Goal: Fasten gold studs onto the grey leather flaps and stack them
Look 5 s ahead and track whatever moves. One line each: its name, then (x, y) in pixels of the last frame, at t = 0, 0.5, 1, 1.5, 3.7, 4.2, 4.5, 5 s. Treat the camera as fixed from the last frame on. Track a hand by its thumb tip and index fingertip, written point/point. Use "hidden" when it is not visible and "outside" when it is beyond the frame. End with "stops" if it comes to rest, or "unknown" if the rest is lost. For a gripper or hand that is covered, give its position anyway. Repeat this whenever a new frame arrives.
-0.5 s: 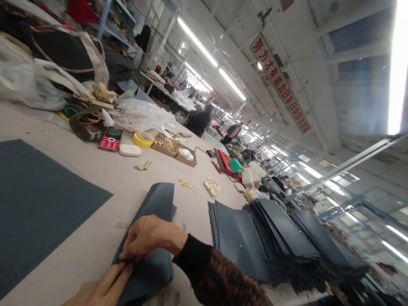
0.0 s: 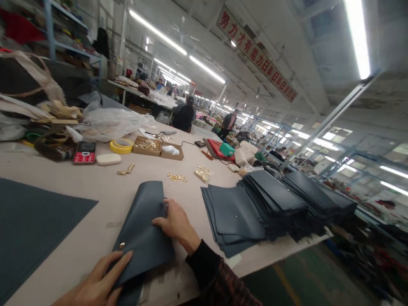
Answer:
grey leather flap: (145, 234) (235, 207) (234, 212) stops
grey leather flap: (32, 225) (32, 225) (32, 225) (32, 225) (92, 271) (143, 243) (141, 243) (137, 243)
handful of gold studs: hidden (115, 282) (90, 297) outside hidden hidden hidden hidden
gold stud: (122, 246) (237, 211) (245, 223) stops
right hand: (152, 225)/(162, 203) (248, 192)/(247, 188) (114, 280)/(100, 283) outside (81, 263)/(97, 253) (189, 182)/(188, 182) (185, 183)/(188, 180) (159, 195)/(160, 196)

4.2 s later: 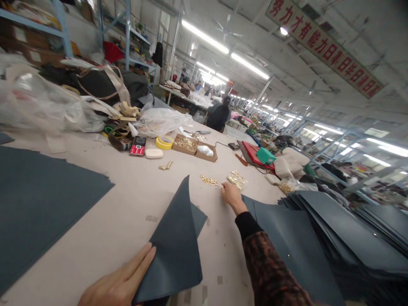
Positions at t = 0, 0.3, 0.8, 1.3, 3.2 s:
grey leather flap: (175, 247) (174, 247) (170, 249) (166, 254) (281, 283)
gold stud: hidden hidden (141, 254) (138, 258) (282, 296)
right hand: (223, 188)/(221, 187) (217, 187)/(221, 185) (195, 199)/(195, 199) (155, 252)/(148, 261) unknown

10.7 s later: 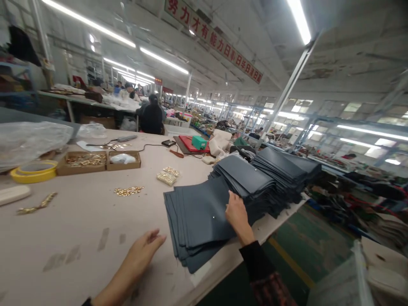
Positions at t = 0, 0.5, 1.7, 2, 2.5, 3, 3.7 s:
grey leather flap: (205, 212) (201, 216) (195, 220) (196, 220) (195, 219) stops
stack of studded grey leather flaps: (200, 225) (199, 223) (194, 227) (196, 227) (194, 227) (189, 226) (189, 226)
gold stud: (213, 216) (211, 217) (206, 218) (206, 217) (206, 216) (198, 224) (198, 224)
left hand: (164, 232)/(161, 229) (175, 219)/(170, 220) (176, 218)/(170, 220) (176, 217)/(170, 218) (173, 219)/(170, 218) (151, 218)/(158, 227) outside
right hand: (231, 204)/(230, 191) (225, 202)/(222, 193) (217, 204)/(213, 195) (212, 201)/(213, 194) (208, 200)/(210, 195) (206, 204)/(208, 199) outside

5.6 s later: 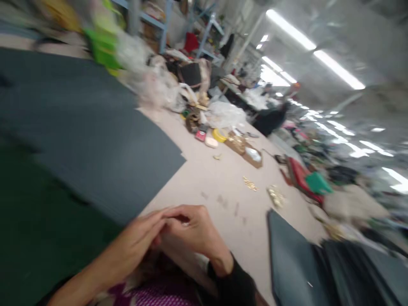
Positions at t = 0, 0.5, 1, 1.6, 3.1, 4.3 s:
grey leather flap: (127, 162) (127, 162) (127, 162) (131, 175) (208, 207) (212, 206)

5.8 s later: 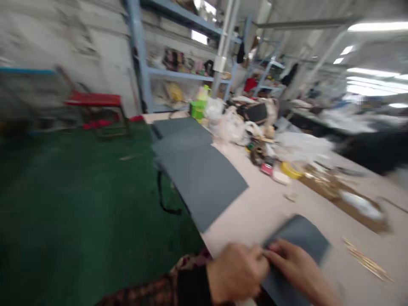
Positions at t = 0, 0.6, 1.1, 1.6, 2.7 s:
grey leather flap: (295, 255) outside outside stops
grey leather flap: (207, 183) (207, 183) (207, 183) (207, 183) (219, 238)
handful of gold studs: hidden outside outside (265, 304) hidden
left hand: (258, 269)/(254, 258) outside outside/(305, 294) outside/(278, 272) (208, 242)/(207, 247)
right hand: (266, 250)/(269, 258) outside outside outside (230, 239)/(228, 242)

